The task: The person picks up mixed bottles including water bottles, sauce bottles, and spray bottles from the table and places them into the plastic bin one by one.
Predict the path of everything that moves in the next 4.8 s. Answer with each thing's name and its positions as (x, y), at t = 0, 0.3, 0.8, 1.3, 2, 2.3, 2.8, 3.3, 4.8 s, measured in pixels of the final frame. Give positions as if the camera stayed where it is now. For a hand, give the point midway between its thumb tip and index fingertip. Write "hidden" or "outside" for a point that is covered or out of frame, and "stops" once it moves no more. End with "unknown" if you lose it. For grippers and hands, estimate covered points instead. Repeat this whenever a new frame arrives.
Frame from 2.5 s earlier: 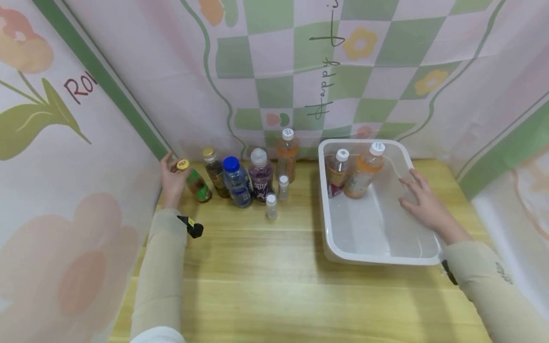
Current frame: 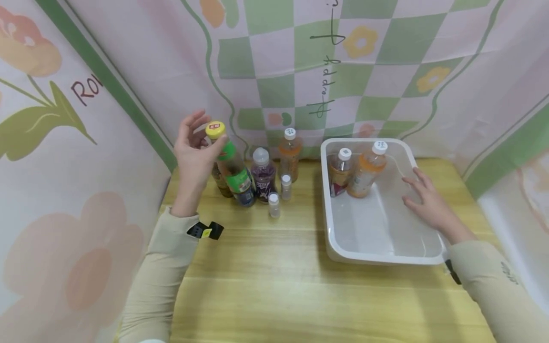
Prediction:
green-label bottle with yellow cap: (231, 165) (251, 166) (288, 166) (322, 164) (353, 174) (357, 185) (350, 194) (342, 192) (338, 191)
left hand: (226, 123) (252, 123) (300, 124) (341, 121) (381, 134) (386, 150) (377, 165) (365, 167) (357, 171)

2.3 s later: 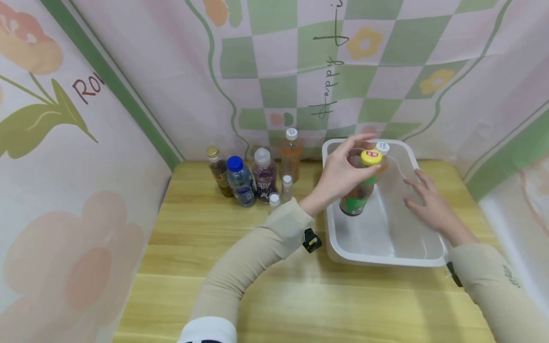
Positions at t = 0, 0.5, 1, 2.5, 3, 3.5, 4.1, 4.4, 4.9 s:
green-label bottle with yellow cap: (359, 187) (351, 196) (344, 193) stops
left hand: (389, 152) (380, 167) (367, 168) (359, 173) (358, 172) (357, 172) (357, 171) (356, 171) (353, 165)

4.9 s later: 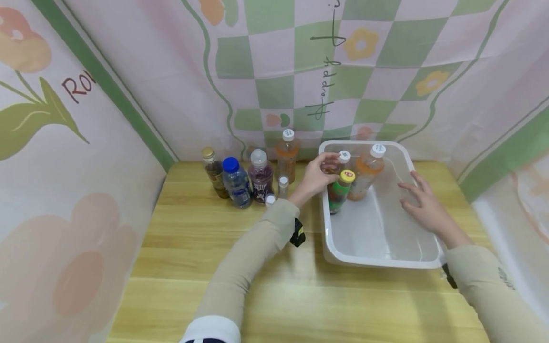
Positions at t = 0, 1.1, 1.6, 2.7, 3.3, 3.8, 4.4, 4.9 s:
orange drink bottle with white cap: (287, 158) (287, 158) (287, 158) (290, 157) (292, 160) (293, 159) (304, 147) (311, 136)
left hand: (350, 166) (308, 134) (300, 130) (302, 133) (304, 136) (305, 133) (312, 110) (319, 91)

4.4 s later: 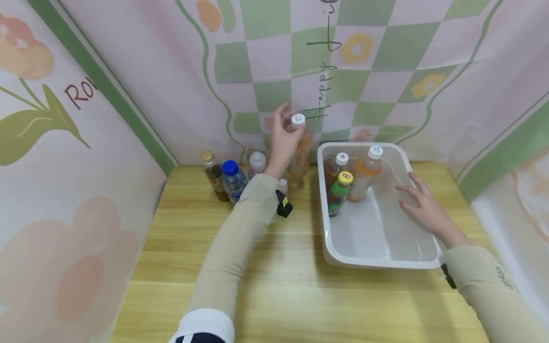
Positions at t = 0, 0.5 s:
orange drink bottle with white cap: (299, 150) (305, 139)
left hand: (309, 113) (316, 95)

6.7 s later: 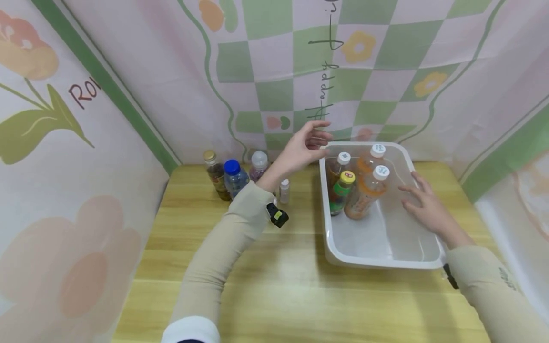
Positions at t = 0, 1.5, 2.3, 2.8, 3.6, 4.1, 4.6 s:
purple drink bottle with clear cap: (259, 168) (259, 168) (263, 178) (264, 176) (265, 159) (269, 147) (288, 149)
left hand: (341, 137) (272, 145) (274, 153) (274, 150) (270, 126) (272, 110) (294, 106)

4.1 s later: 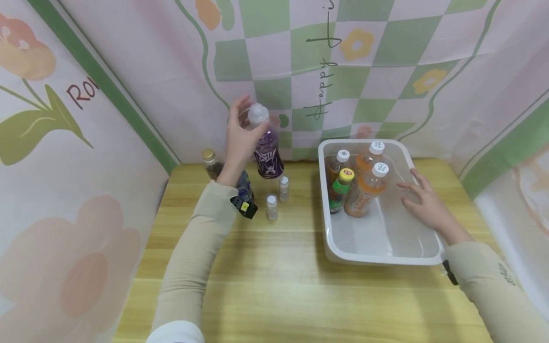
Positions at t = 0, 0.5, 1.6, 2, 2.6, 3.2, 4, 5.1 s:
purple drink bottle with clear cap: (266, 147) (284, 148) (339, 169) (354, 180) (360, 193) (349, 204) (344, 211) (345, 213)
left hand: (271, 108) (292, 104) (366, 121) (389, 138) (395, 155) (378, 178) (367, 190) (372, 190)

